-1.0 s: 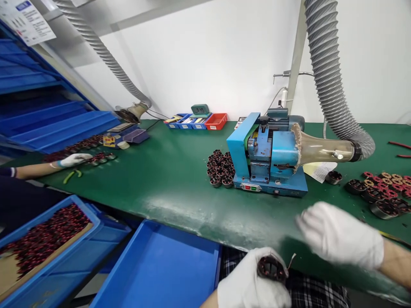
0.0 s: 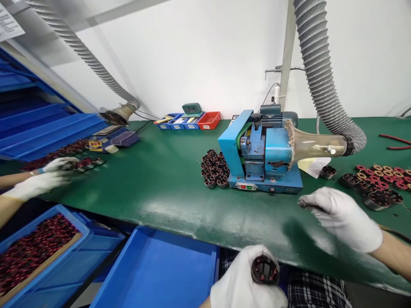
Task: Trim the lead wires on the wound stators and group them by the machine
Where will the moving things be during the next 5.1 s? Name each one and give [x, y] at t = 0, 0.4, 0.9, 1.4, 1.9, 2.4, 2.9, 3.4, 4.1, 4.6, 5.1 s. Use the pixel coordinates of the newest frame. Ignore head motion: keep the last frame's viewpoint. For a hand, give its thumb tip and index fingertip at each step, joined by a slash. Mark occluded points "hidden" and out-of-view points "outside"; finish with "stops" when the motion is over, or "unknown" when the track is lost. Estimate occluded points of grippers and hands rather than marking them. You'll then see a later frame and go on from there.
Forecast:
wound stator with metal ring and red coils: [265, 270] [268, 256] [269, 219] [278, 230] [278, 232] [278, 233] [277, 231] [278, 232] stops
left hand: [272, 279]/[271, 266] [275, 261]/[266, 246] [278, 226]/[267, 210] [281, 241]/[274, 213] [287, 246]/[278, 215] [287, 247]/[280, 214] [283, 245]/[279, 214] [285, 244]/[280, 215] [288, 249]/[281, 217] [288, 250]/[276, 212] [290, 253]/[277, 213]
right hand: [303, 208]/[296, 212] [271, 253]/[273, 251] [282, 214]/[282, 211] [286, 208]/[285, 214] [285, 207]/[284, 208] [289, 213]/[286, 211] [280, 233]/[280, 227] [293, 228]/[282, 228] [293, 217]/[293, 214] [296, 208]/[295, 205] [317, 203]/[315, 204]

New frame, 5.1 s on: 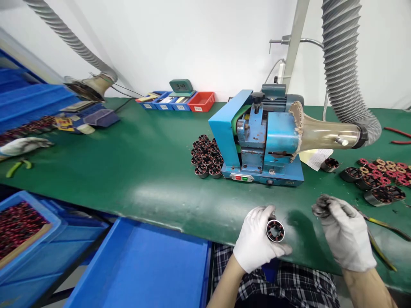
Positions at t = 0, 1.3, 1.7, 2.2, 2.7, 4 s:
wound stator with metal ring and red coils: [275, 231] [273, 232] [274, 231] [273, 231] [297, 241] [285, 237]
left hand: [287, 250]/[275, 209] [282, 239]/[277, 224] [283, 242]/[277, 221] [282, 247]/[275, 214] [323, 269]/[307, 211] [283, 233]/[288, 236]
right hand: [323, 202]/[320, 202] [284, 232]/[284, 241] [289, 221]/[287, 227] [289, 202]/[287, 205] [282, 237]/[274, 227] [305, 221]/[299, 223]

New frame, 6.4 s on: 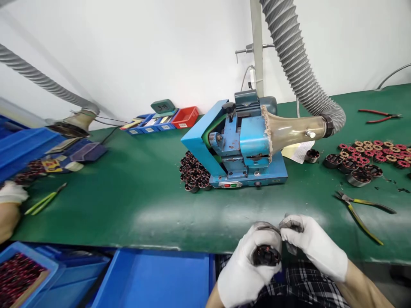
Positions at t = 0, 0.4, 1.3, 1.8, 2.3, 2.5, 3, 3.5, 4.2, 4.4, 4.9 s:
wound stator with metal ring and red coils: [265, 255] [267, 239] [264, 227] [268, 226] stops
left hand: [276, 259]/[278, 248] [263, 241]/[273, 225] [261, 250]/[259, 214] [270, 268]/[270, 218] [281, 240]/[276, 218] [282, 239]/[275, 220] [281, 241]/[275, 221] [283, 240]/[272, 219] [278, 238]/[272, 221] stops
right hand: [279, 231]/[282, 240] [273, 224]/[276, 238] [274, 234]/[260, 236] [294, 203]/[294, 209] [279, 241]/[278, 246] [280, 266]/[280, 278] [281, 232]/[268, 236] [295, 215]/[296, 219] [283, 214]/[281, 214] [269, 225]/[266, 223] [279, 214]/[280, 213]

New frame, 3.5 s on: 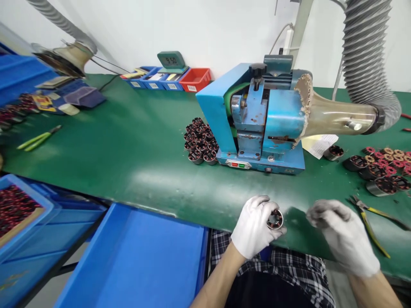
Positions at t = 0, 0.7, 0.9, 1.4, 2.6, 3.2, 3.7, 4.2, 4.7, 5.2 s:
left hand: [286, 233]/[278, 211] [282, 230]/[279, 212] [282, 226]/[278, 208] [281, 228]/[277, 210] [280, 224]/[275, 207] [286, 245]/[272, 203] [292, 231]/[285, 206] [277, 225]/[283, 224] [278, 224]/[280, 225] [274, 224]/[280, 224]
right hand: [314, 215]/[312, 218] [292, 208]/[289, 207] [277, 216]/[272, 214] [292, 209]/[291, 206] [276, 216]/[272, 214] [298, 215]/[292, 210] [285, 223]/[275, 218] [284, 214]/[289, 224] [297, 219]/[283, 220] [287, 221]/[281, 229]

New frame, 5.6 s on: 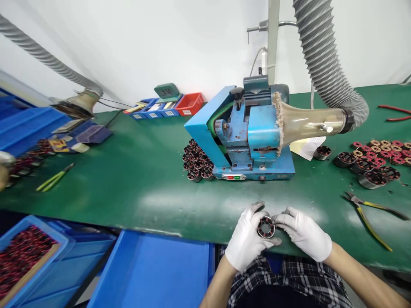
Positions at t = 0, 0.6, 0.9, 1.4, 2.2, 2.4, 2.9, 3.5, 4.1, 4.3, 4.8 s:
wound stator with metal ring and red coils: [266, 227] [268, 235] [266, 237] [265, 238] [265, 244] [265, 245] [260, 223] [259, 224] [259, 224] [259, 224] [265, 223]
left hand: [279, 246]/[269, 217] [275, 241]/[271, 219] [277, 253]/[281, 246] [274, 249]/[274, 235] unknown
right hand: [280, 221]/[271, 223] [283, 220]/[283, 231] [285, 223]/[281, 228] [285, 228]/[282, 236] [282, 225]/[280, 233] [281, 222]/[279, 230] [273, 216]/[271, 220] [262, 220]/[258, 223] [275, 226]/[268, 225] [291, 219]/[281, 220] [273, 224]/[265, 220]

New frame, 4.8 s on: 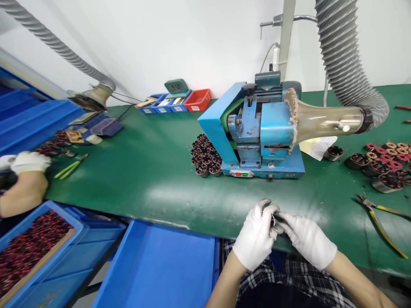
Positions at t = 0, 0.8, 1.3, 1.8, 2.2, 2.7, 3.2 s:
wound stator with metal ring and red coils: [273, 221] [272, 218] [274, 220] [271, 222] [272, 226] [270, 235] [274, 230]
left hand: [275, 230]/[280, 211] [272, 224]/[279, 223] [273, 226]/[279, 219] [279, 238]/[272, 211] [281, 242]/[277, 212] [275, 246]/[276, 221] [278, 245]/[274, 213]
right hand: [280, 222]/[272, 217] [294, 211]/[291, 211] [283, 221]/[281, 225] [284, 218]/[276, 220] [284, 220]/[278, 226] [282, 221]/[286, 234] [285, 223]/[283, 226]

